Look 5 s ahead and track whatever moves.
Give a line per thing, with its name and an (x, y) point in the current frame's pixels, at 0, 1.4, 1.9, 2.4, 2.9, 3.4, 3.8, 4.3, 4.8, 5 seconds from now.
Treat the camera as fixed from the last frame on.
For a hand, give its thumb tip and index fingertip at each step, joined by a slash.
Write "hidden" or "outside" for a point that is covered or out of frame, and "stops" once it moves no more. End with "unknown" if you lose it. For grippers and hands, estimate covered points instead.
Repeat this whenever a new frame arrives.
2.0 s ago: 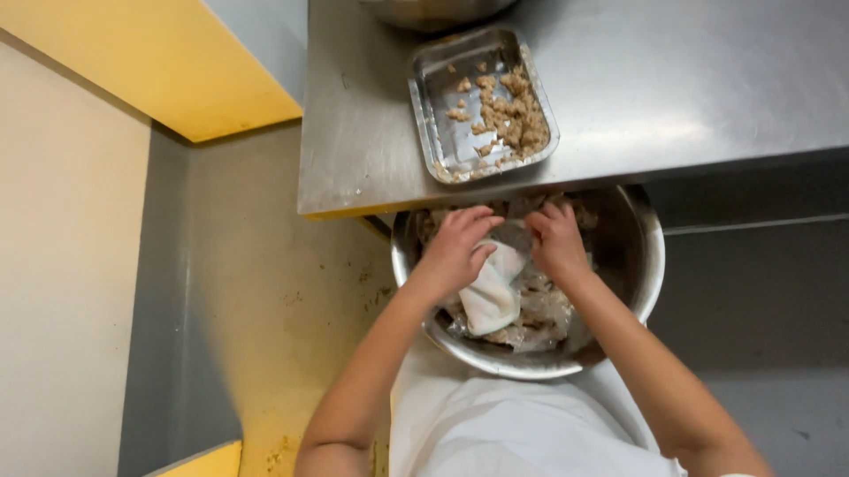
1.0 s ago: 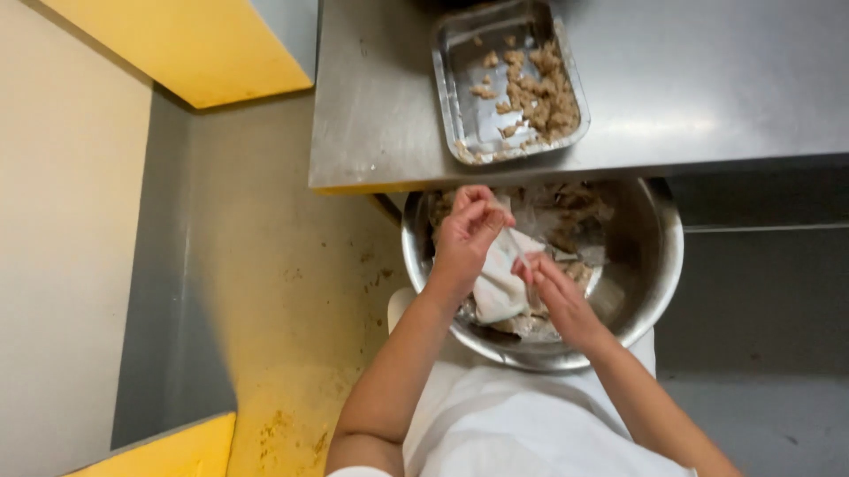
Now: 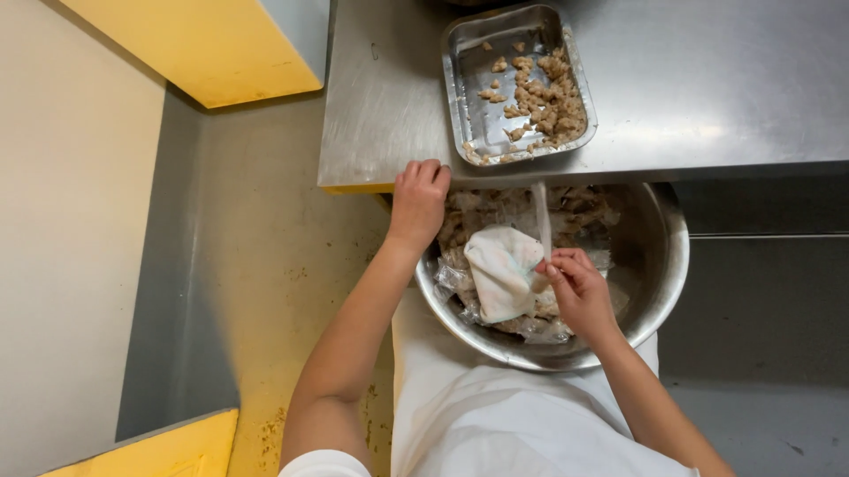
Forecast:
white cloth with colourful print: (503, 272) (503, 272) (503, 272) (503, 272) (503, 272) (503, 272) (503, 272) (503, 272) (503, 272) (519, 286)
small sausage in clear plastic wrap: (545, 262) (552, 271) (558, 272) (643, 281) (548, 266) (519, 287) (531, 289) (531, 308) (552, 307) (558, 305)
left hand: (442, 181)/(444, 172) (530, 225)/(542, 220) (552, 276)/(556, 273) (509, 183)/(506, 180) (533, 269)/(528, 257) (525, 255)/(530, 261) (525, 285)/(528, 286) (531, 300)/(529, 292) (543, 260)/(544, 254) (521, 266)/(521, 260)
right hand: (550, 268)/(541, 271) (549, 269)/(540, 277) (560, 278)/(555, 280) (645, 287)/(637, 293) (553, 270)/(557, 279) (531, 276)/(527, 269) (534, 285)/(533, 280) (531, 302)/(534, 291) (557, 281)/(543, 280) (558, 282)/(549, 282)

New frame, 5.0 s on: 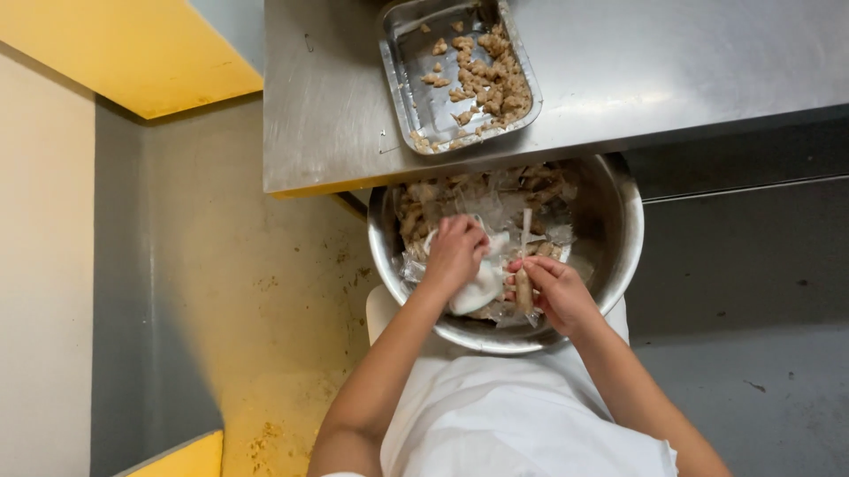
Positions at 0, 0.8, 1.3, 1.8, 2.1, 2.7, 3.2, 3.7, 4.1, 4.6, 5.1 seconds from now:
white cloth with colourful print: (478, 276) (485, 252) (456, 262) stops
small sausage in clear plastic wrap: (523, 288) (515, 268) outside hidden hidden hidden hidden hidden hidden hidden hidden
small sausage in clear plastic wrap: hidden hidden (542, 263) (548, 233) (547, 243) (560, 250) (504, 255) (503, 250) (527, 237) (520, 260) (519, 275)
left hand: (484, 252)/(483, 246) (430, 235)/(436, 195) (468, 83)/(456, 3) (540, 196)/(548, 182) (545, 213)/(553, 208) (567, 235)/(579, 239) (465, 203)/(470, 209) (411, 189)/(427, 180) (521, 232)/(507, 244) (399, 149)/(410, 157) (508, 254)/(527, 232)
right hand: (521, 264)/(512, 265) (521, 252)/(513, 253) (536, 286)/(536, 273) (530, 254)/(534, 259) (529, 271)/(538, 272) (553, 248)/(539, 242) (520, 262)/(512, 281) (526, 241)/(521, 235) (534, 224)/(527, 227) (536, 231)/(530, 242) (512, 244)/(500, 240)

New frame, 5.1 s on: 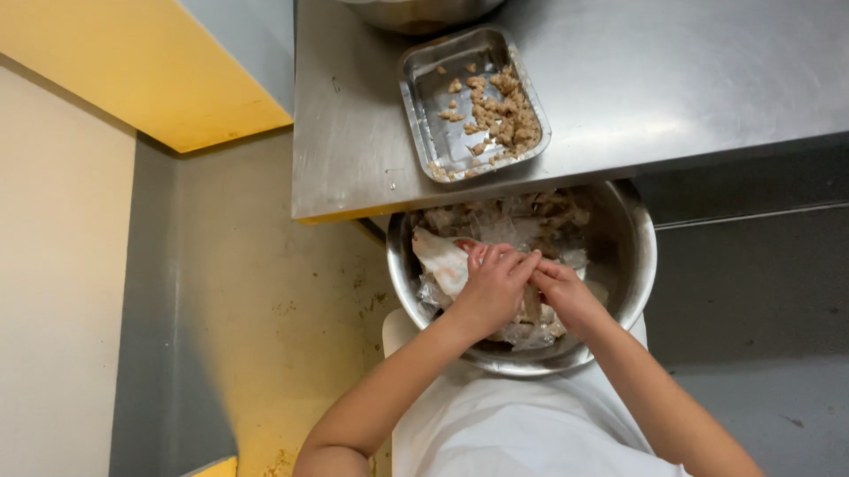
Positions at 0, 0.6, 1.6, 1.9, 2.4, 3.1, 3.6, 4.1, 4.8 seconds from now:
small sausage in clear plastic wrap: (532, 299) (593, 275) (497, 253) (499, 294) (510, 283) (514, 269) (510, 269) (519, 290) (519, 306)
left hand: (520, 279)/(539, 257) (503, 211)/(499, 208) (509, 274)/(522, 288) (493, 261)/(500, 271) (399, 199)/(392, 172) (499, 261)/(508, 265) (391, 163)/(386, 155) (511, 290)/(511, 290) (511, 303)/(515, 298)
right hand: (524, 269)/(513, 265) (595, 276)/(585, 287) (521, 249)/(515, 244) (512, 273)/(510, 266) (536, 272)/(532, 269) (524, 267)/(521, 271) (531, 269)/(527, 264) (524, 288)/(524, 279) (520, 300)/(519, 287)

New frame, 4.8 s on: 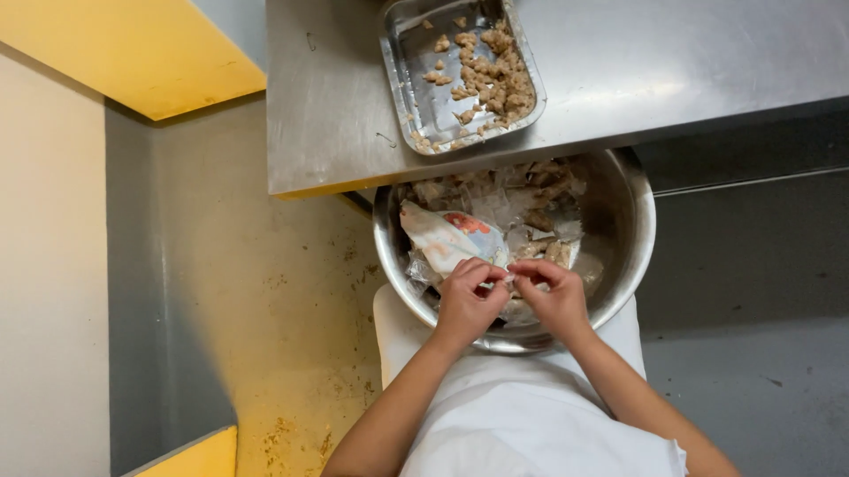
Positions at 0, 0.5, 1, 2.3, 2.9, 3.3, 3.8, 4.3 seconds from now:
white cloth with colourful print: (451, 240) (461, 248) (472, 274) (424, 224) stops
small sausage in clear plastic wrap: (511, 286) (522, 303) (498, 298) hidden hidden hidden hidden hidden
small sausage in clear plastic wrap: hidden hidden hidden (546, 262) (542, 280) (532, 267) (518, 273) (503, 255)
left hand: (502, 283)/(507, 278) (476, 273)/(475, 268) (452, 262)/(459, 255) (536, 244)/(555, 217) (549, 247)/(567, 247) (545, 248)/(541, 271) (391, 162)/(389, 142) (394, 184)/(402, 181)
right hand: (512, 279)/(512, 266) (513, 277)/(505, 278) (486, 297)/(481, 306) (554, 264)/(548, 253) (530, 291)/(523, 276) (524, 277)/(509, 280) (522, 278)/(515, 293) (527, 246)/(520, 246)

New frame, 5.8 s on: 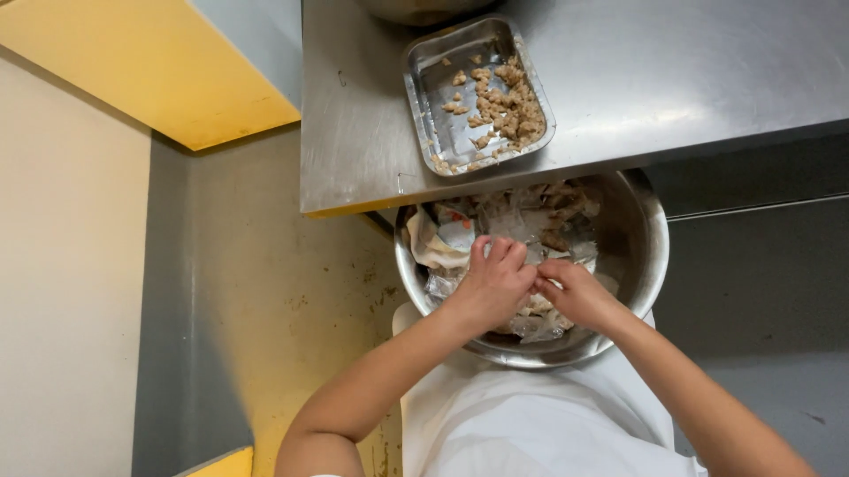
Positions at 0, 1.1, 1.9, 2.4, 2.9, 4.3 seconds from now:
small sausage in clear plastic wrap: (533, 280) (519, 293) (539, 167) (537, 158) (576, 235) (517, 295)
left hand: (532, 285)/(523, 281) (506, 257)/(514, 269) (488, 163)/(517, 128) (391, 199)/(365, 156) (503, 239)/(504, 221) (498, 257)/(500, 251)
right hand: (533, 286)/(533, 289) (528, 265)/(523, 266) (558, 144)/(552, 140) (556, 130)/(553, 128) (578, 228)/(578, 220) (510, 269)/(499, 275)

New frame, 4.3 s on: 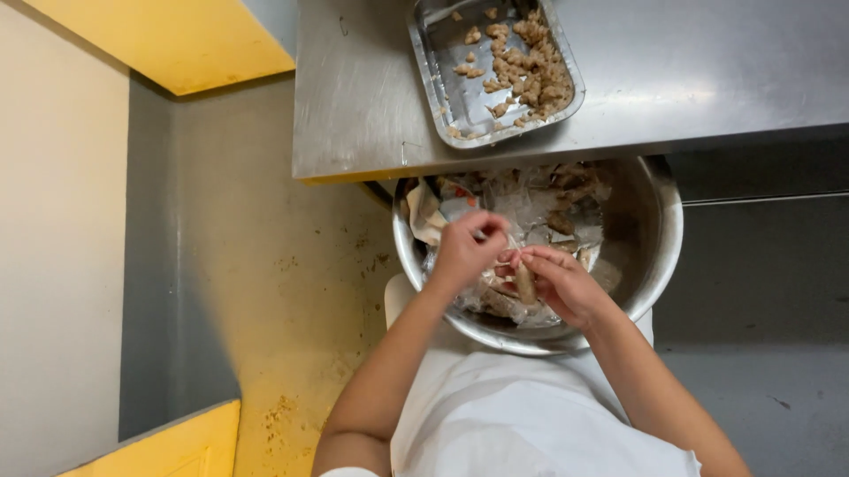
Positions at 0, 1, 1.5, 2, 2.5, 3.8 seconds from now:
white cloth with colourful print: (432, 212) (498, 233) (492, 246) (465, 255) stops
small sausage in clear plastic wrap: (524, 281) (551, 249) (549, 284) (563, 270) hidden hidden
small sausage in clear plastic wrap: hidden hidden hidden hidden (570, 255) (545, 263)
left hand: (506, 239)/(509, 233) (485, 219)/(489, 185) (451, 229)/(460, 198) (568, 303)/(562, 275) (492, 34)/outside (552, 238)/(555, 255)
right hand: (519, 253)/(506, 259) (561, 230)/(550, 225) (568, 255)/(559, 245) (586, 240)/(583, 231) (565, 258)/(573, 265) (545, 271)/(528, 266)

